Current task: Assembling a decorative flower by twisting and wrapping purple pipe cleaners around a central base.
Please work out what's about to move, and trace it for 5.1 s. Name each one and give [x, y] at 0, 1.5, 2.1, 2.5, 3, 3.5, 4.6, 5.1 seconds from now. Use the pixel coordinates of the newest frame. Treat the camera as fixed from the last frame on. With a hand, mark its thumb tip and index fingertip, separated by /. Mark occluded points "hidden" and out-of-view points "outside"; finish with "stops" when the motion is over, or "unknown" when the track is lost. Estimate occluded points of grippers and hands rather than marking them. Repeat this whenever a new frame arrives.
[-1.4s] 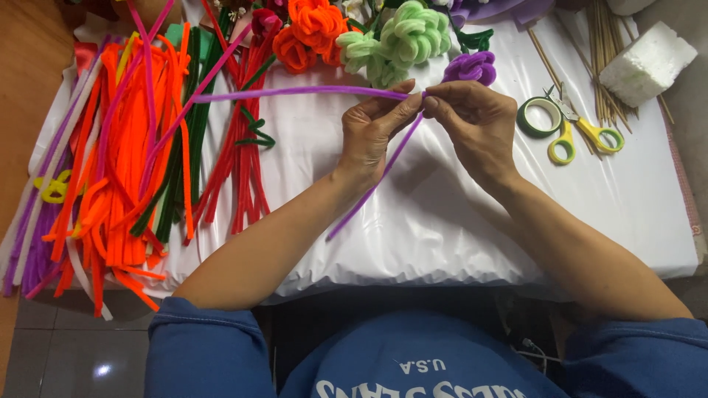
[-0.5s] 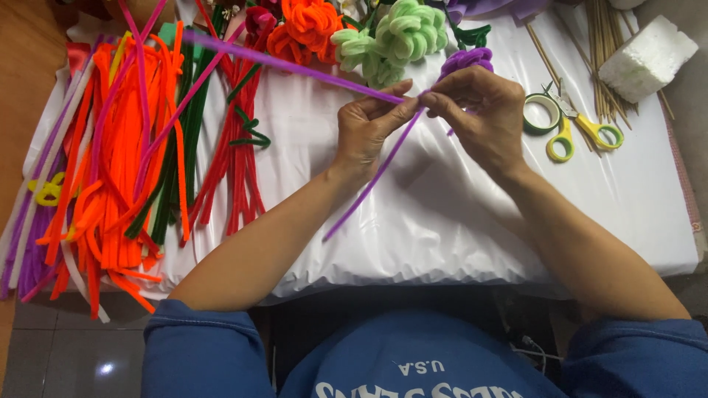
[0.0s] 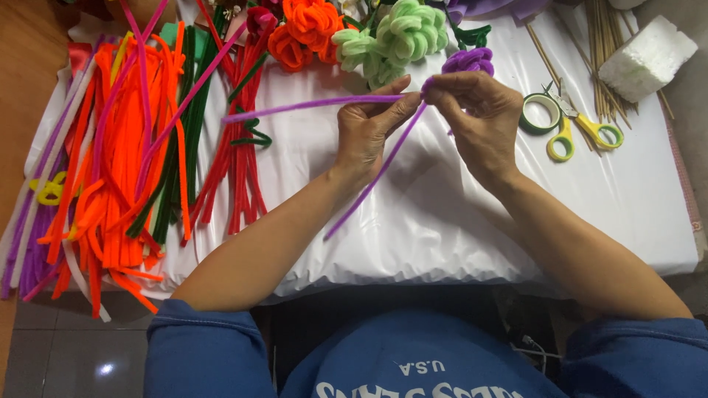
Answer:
purple pipe cleaner with coiled end: [334, 101] [332, 104] [335, 88] [341, 79] [335, 95] [337, 90] [344, 102] [354, 102]
left hand: [415, 102]/[407, 79] [419, 102]/[408, 77] [422, 116]/[416, 86] [431, 126]/[428, 99] [418, 103]/[410, 75] [420, 111]/[413, 81] [421, 101]/[410, 69] [417, 99]/[403, 65]
right hand: [426, 90]/[431, 81] [427, 93]/[432, 84] [431, 107]/[430, 105] [428, 123]/[423, 105] [423, 95]/[428, 81] [426, 108]/[440, 79] [430, 90]/[434, 81] [436, 82]/[436, 79]

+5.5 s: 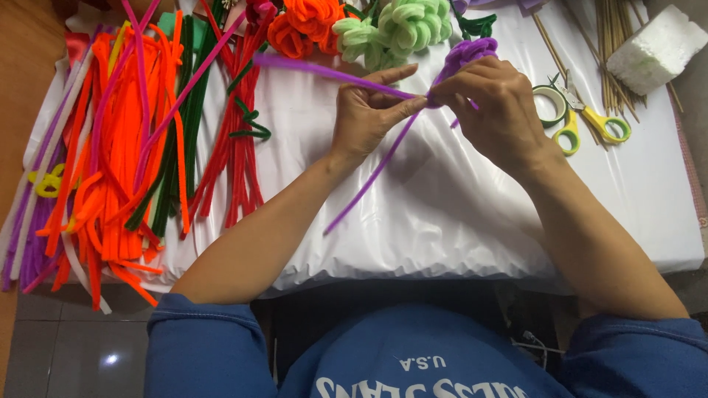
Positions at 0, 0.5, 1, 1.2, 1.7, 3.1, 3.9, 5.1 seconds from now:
purple pipe cleaner with coiled end: [352, 80] [356, 69] [358, 94] [360, 90] [359, 87] [374, 90] [375, 94] [382, 88]
left hand: [424, 105]/[417, 68] [424, 110]/[418, 75] [422, 95]/[411, 62] [418, 91]/[406, 59] [429, 108]/[417, 59] [418, 87]/[403, 51] [428, 109]/[417, 68] [423, 99]/[414, 57]
right hand: [432, 92]/[431, 97] [425, 105]/[425, 100] [431, 85]/[439, 75] [433, 81]/[440, 69] [430, 99]/[436, 83] [437, 69]/[441, 60] [431, 99]/[426, 106] [430, 89]/[434, 84]

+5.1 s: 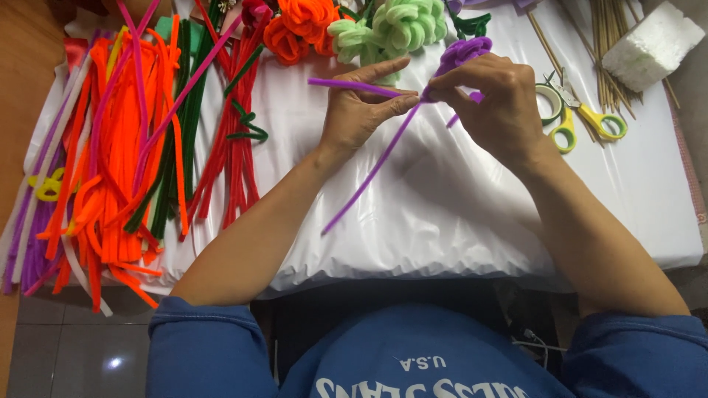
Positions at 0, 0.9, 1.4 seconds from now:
left hand: [417, 100]/[408, 59] [407, 82]/[390, 46] [414, 89]/[402, 48]
right hand: [424, 90]/[427, 85] [416, 91]/[429, 75] [432, 68]/[433, 61]

